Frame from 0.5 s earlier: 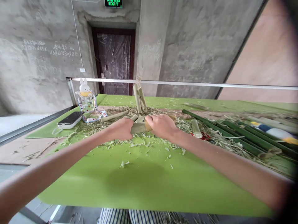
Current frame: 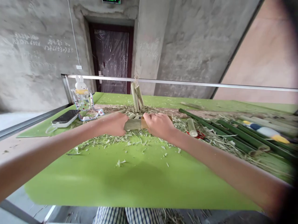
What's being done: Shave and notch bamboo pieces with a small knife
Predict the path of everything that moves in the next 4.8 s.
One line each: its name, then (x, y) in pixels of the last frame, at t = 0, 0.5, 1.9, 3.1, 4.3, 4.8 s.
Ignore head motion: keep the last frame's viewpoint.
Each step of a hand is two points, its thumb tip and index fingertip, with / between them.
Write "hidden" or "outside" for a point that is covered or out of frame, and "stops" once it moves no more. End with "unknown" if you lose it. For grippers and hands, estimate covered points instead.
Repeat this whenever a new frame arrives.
brown and black sandpaper sheet: (149, 124) (147, 125) (152, 149) (133, 115) (161, 98) (163, 112)
short peeled bamboo tube: (134, 124) (134, 123) (133, 140) (130, 120) (143, 112) (121, 116)
left hand: (123, 131)/(123, 129) (119, 117)/(122, 119) (130, 129)/(128, 131) unknown
right hand: (152, 121)/(144, 116) (144, 133)/(145, 130) (137, 160)/(140, 155) (126, 112)/(132, 101) (169, 83)/(170, 86) (167, 106)/(170, 105)

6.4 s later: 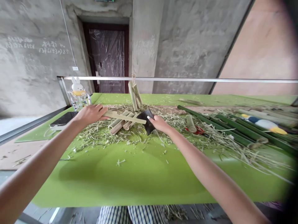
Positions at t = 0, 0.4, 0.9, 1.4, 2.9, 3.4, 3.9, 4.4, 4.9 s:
brown and black sandpaper sheet: (147, 121) (154, 133) (150, 129) (139, 129) (144, 125) (147, 130) (160, 117) (163, 120) (163, 121)
long peeled bamboo tube: (122, 116) (128, 119) (130, 121) (122, 123) (132, 120) (136, 125) (138, 118) stops
left hand: (108, 117)/(106, 111) (120, 118)/(120, 113) (121, 121)/(120, 116) (116, 118)/(117, 119) (125, 120)/(124, 120) (131, 119)/(130, 120) (122, 121)/(121, 117) stops
right hand: (147, 118)/(146, 120) (143, 122)/(140, 124) (150, 137)/(150, 130) (133, 137)/(134, 132) (141, 130)/(141, 129) (144, 139)/(145, 137) (161, 118)/(160, 114) (162, 119)/(160, 117) (162, 121)/(160, 117)

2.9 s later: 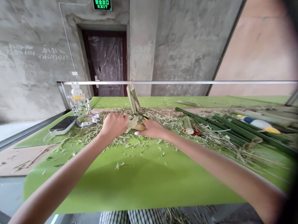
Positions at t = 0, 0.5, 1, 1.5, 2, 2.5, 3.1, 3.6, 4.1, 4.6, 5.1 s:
brown and black sandpaper sheet: (142, 128) (145, 133) (159, 120) (161, 123) (162, 124) (157, 120) (152, 124) (156, 126) (171, 124) (152, 128) (154, 134)
long peeled bamboo tube: (131, 124) (135, 128) (136, 121) (138, 122) (138, 123) (135, 120) (137, 124) (131, 126) (85, 104) (143, 94) (143, 110)
left hand: (124, 124)/(123, 123) (130, 123)/(129, 123) (122, 125)/(120, 121) (121, 123)/(121, 120) (121, 123)/(121, 121) (124, 121)/(125, 120) (129, 121)/(130, 121) (129, 125)/(130, 125) (97, 112)/(94, 118) (145, 105)/(145, 109) (137, 114)/(134, 109)
right hand: (140, 134)/(140, 132) (143, 142)/(143, 140) (159, 121)/(158, 117) (160, 122)/(158, 120) (161, 124)/(158, 120) (155, 122)/(151, 122) (154, 124)/(151, 123) (155, 126)/(151, 127) (165, 122)/(163, 118) (144, 136)/(141, 125) (144, 132)/(146, 129)

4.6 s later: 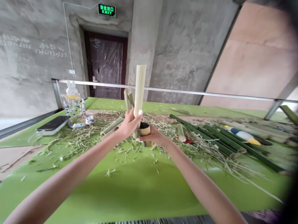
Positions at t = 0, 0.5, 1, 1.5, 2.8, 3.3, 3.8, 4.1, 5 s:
brown and black sandpaper sheet: (146, 134) (147, 140) (149, 158) (146, 133) (143, 139) (146, 156) (137, 134) (138, 136) (151, 152)
long peeled bamboo tube: (139, 100) (138, 115) (129, 136) (128, 134) (125, 141) (125, 146) (122, 136) (124, 138) (123, 144)
left hand: (140, 111)/(140, 114) (132, 119)/(129, 113) (127, 127)/(128, 128) (128, 140)/(123, 140) (121, 149)/(114, 149) (119, 141)/(119, 144) (124, 142)/(118, 146) (121, 143)/(114, 144) (110, 136)/(109, 139)
right hand: (138, 141)/(135, 130) (137, 137)/(140, 134) (136, 159)/(135, 155) (143, 130)/(138, 131) (141, 136)/(135, 137) (137, 165)/(138, 162) (135, 128)/(132, 130) (137, 135)/(135, 136) (143, 161)/(147, 157)

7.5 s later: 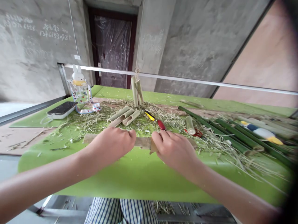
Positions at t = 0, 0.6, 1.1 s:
left hand: (125, 137)/(127, 138) (124, 137)/(128, 138) (134, 129)/(131, 131)
right hand: (161, 139)/(158, 143) (160, 144)/(156, 143) (142, 162)/(150, 152)

